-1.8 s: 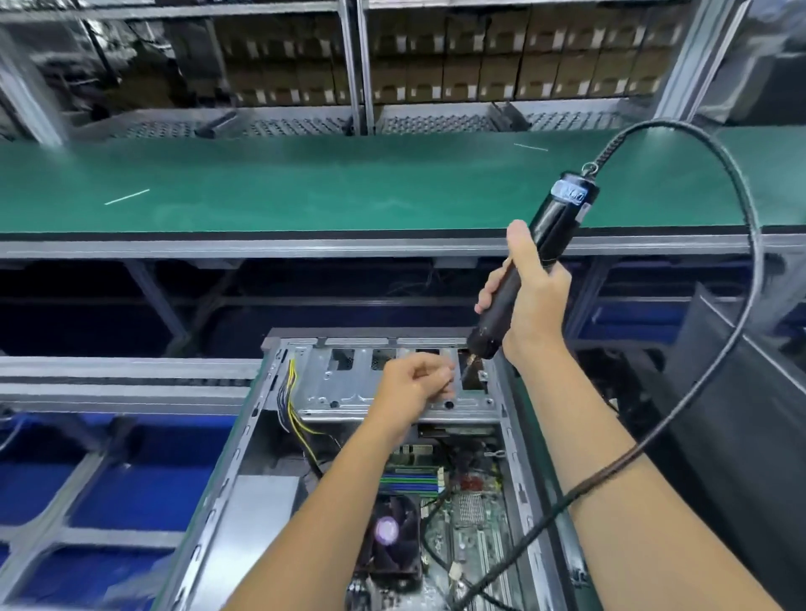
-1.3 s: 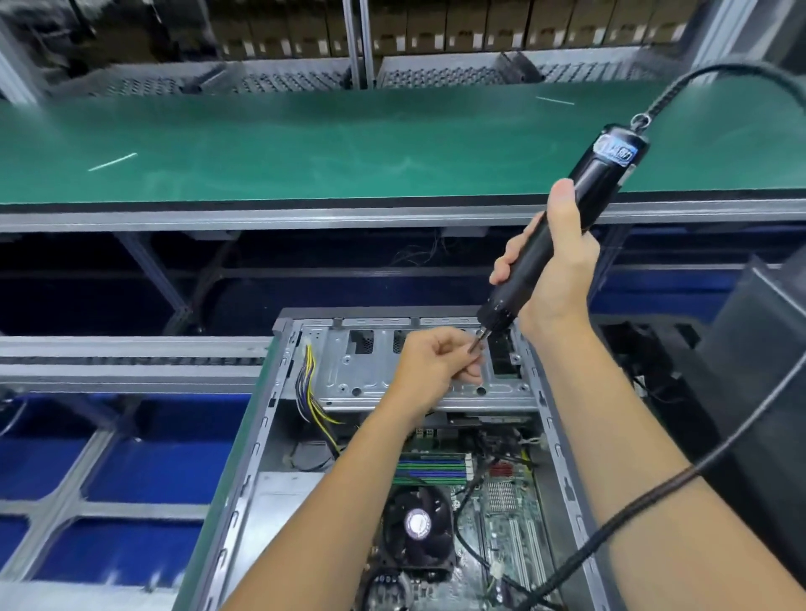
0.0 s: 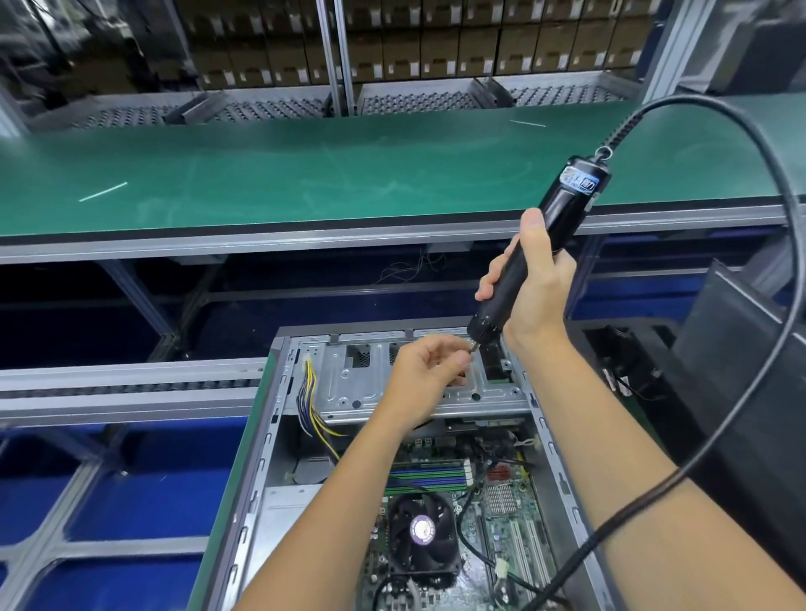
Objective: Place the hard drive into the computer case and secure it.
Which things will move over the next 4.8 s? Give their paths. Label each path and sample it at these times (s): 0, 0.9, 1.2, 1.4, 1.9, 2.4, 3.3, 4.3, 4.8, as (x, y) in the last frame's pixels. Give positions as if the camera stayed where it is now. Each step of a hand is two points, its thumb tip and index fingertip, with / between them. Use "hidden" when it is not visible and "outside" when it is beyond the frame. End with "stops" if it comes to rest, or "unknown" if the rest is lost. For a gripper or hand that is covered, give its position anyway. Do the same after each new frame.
black corded electric screwdriver: (539, 249) (524, 265) (499, 257) (484, 259) (476, 266) (463, 267) (460, 273) (778, 349) (708, 419)
left hand: (463, 354)/(471, 351) (483, 425)/(486, 412) (480, 426)/(480, 417) (473, 432)/(471, 420) (473, 431)/(472, 419) (473, 435)/(468, 418) (472, 432)/(462, 416) (650, 397)/(630, 423) unknown
right hand: (521, 213)/(506, 250) (500, 239)/(496, 266) (472, 233)/(472, 259) (456, 238)/(456, 258) (452, 245)/(450, 264) (437, 252)/(441, 278) (432, 264)/(436, 285) (737, 310)/(725, 348) (674, 403)/(682, 434)

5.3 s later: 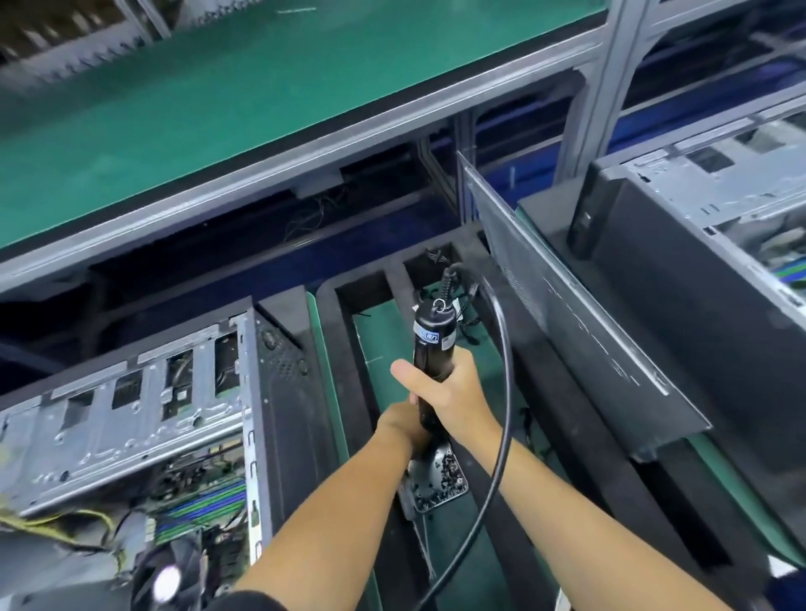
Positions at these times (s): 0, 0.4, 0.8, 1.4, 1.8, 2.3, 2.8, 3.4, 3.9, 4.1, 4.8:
black corded electric screwdriver: (435, 365) (445, 360) (453, 360) (431, 330) (50, 233) (30, 276) (39, 276) (44, 273) (32, 285) (51, 277) (20, 295)
left hand: (430, 421)/(435, 402) (422, 437)/(426, 420) (421, 443)/(416, 419) (394, 368)/(402, 373) (205, 364)/(198, 360) (163, 392)/(153, 402) (163, 388)/(152, 392) (172, 388)/(142, 402) (200, 385)/(191, 385) (198, 384)/(179, 385) (215, 386)/(201, 379)
right hand: (392, 363)/(417, 385) (405, 360)/(431, 382) (413, 358)/(438, 383) (376, 313)/(399, 349) outside/(3, 257) outside/(22, 274) outside/(34, 277) outside/(31, 275) outside/(11, 288) outside/(30, 276) outside

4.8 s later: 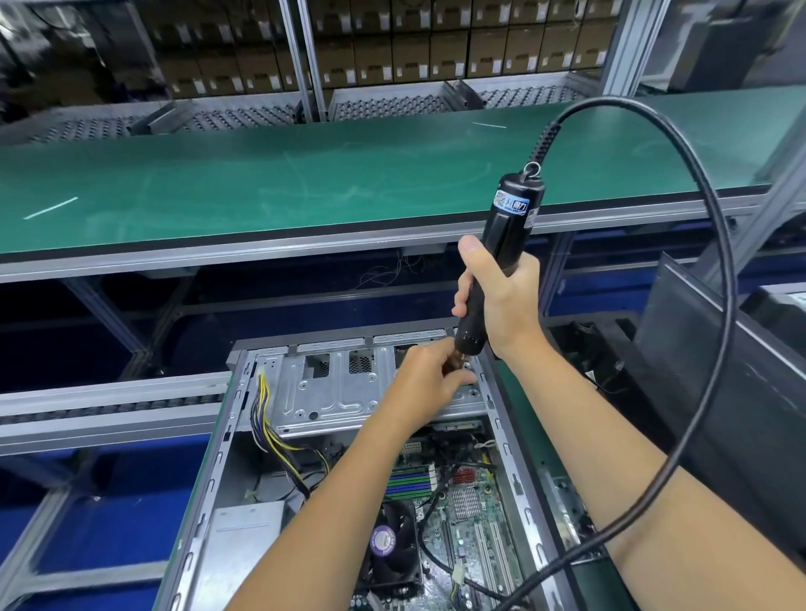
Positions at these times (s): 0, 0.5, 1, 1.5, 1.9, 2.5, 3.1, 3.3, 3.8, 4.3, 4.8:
black corded electric screwdriver: (496, 262) (516, 267) (516, 263) (497, 263) (491, 263) (487, 270) (480, 275) (513, 249) (658, 365) (655, 417) (657, 411)
left hand: (477, 373)/(467, 364) (464, 376)/(465, 365) (463, 366)/(461, 357) (449, 450)/(451, 446) (450, 430)/(457, 417) (448, 430)/(453, 418) (450, 429)/(453, 419) (453, 429)/(460, 439) (600, 414)/(587, 423) (578, 459)/(571, 455) (562, 461)/(565, 451)
right hand: (462, 237)/(465, 265) (486, 236)/(485, 267) (484, 233)/(488, 260) (463, 238)/(464, 264) (458, 243)/(463, 268) (454, 254)/(460, 283) (449, 262)/(455, 291) (475, 234)/(476, 262) (625, 336)/(630, 372) (624, 398)/(638, 433) (632, 396)/(638, 430)

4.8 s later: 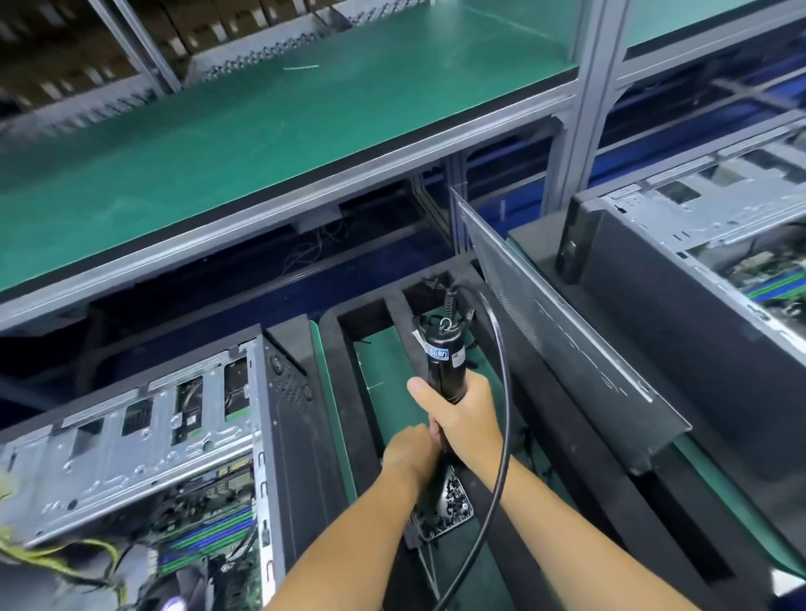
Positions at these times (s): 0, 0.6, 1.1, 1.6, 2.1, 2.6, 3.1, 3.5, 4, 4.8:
black corded electric screwdriver: (448, 384) (461, 386) (312, 319) outside outside outside outside outside outside (397, 379)
left hand: (415, 438)/(425, 422) (427, 452)/(426, 430) (280, 362)/(258, 377) (118, 456)/(113, 450) (110, 472)/(112, 469) (82, 478)/(86, 509) (180, 475)/(197, 473) (185, 474)/(185, 470) (181, 474)/(186, 469) (388, 426)/(378, 437)
right hand: (410, 380)/(439, 407) (425, 376)/(449, 407) (254, 286)/(277, 332) outside outside outside outside outside outside/(5, 435) (355, 350)/(379, 401)

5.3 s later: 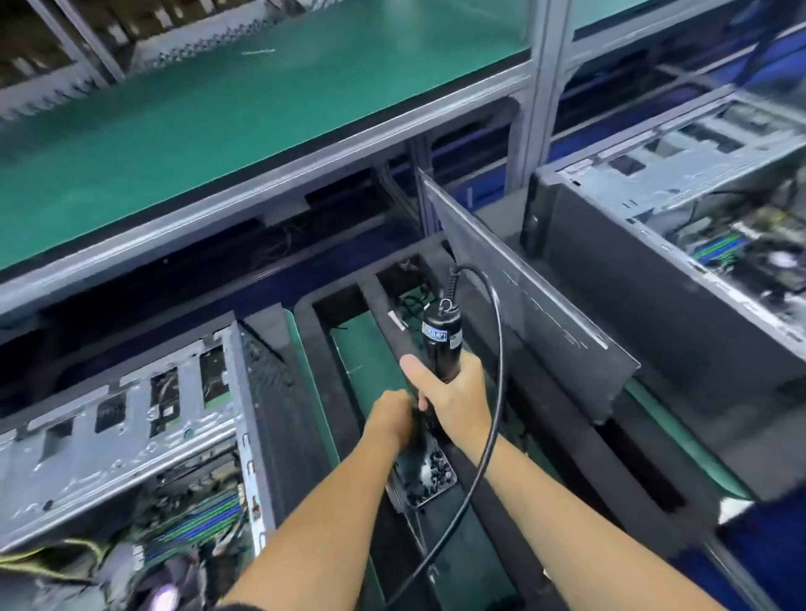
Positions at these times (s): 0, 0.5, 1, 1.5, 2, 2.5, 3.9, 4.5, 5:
black corded electric screwdriver: (443, 365) (442, 368) (439, 372) (431, 327) (82, 237) outside (24, 332) (68, 340) (84, 339)
left hand: (403, 415)/(408, 412) (406, 426)/(419, 433) (410, 423)/(425, 419) (405, 366)/(404, 369) (196, 379)/(192, 372) (144, 422)/(140, 411) (197, 492)/(190, 516) (205, 456)/(217, 444) (216, 458)/(225, 443)
right hand: (403, 357)/(426, 389) (401, 359)/(425, 387) (399, 367)/(426, 387) (388, 310)/(404, 348) outside/(61, 248) outside outside (11, 321)/(50, 363) (19, 331)/(88, 369)

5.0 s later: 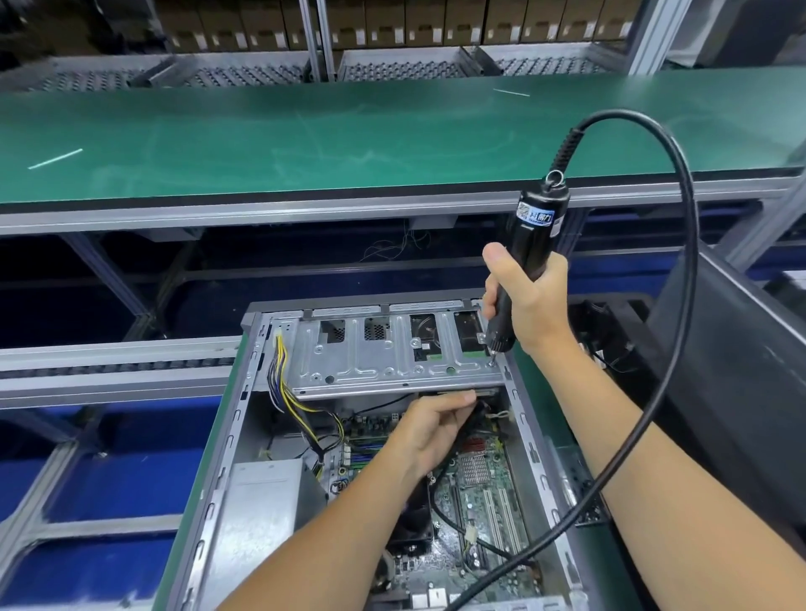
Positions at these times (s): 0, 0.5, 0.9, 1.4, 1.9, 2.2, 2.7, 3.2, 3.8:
black corded electric screwdriver: (523, 265) (523, 269) (556, 243) (651, 290) (689, 311) (663, 342) (614, 334) (554, 328) (522, 334)
left hand: (474, 399)/(480, 391) (474, 396)/(477, 388) (481, 402)/(477, 408) (472, 449)/(451, 461) (482, 459)/(466, 466) (533, 334)/(536, 384) (532, 395)/(520, 410) (342, 272)/(364, 294) (306, 282)/(327, 287)
right hand: (485, 242)/(495, 287) (485, 249)/(492, 288) (512, 220)/(513, 254) (605, 250)/(622, 291) (624, 276)/(668, 323) (608, 296)/(632, 336) (567, 275)/(572, 311) (513, 275)/(521, 313) (482, 295)/(496, 328)

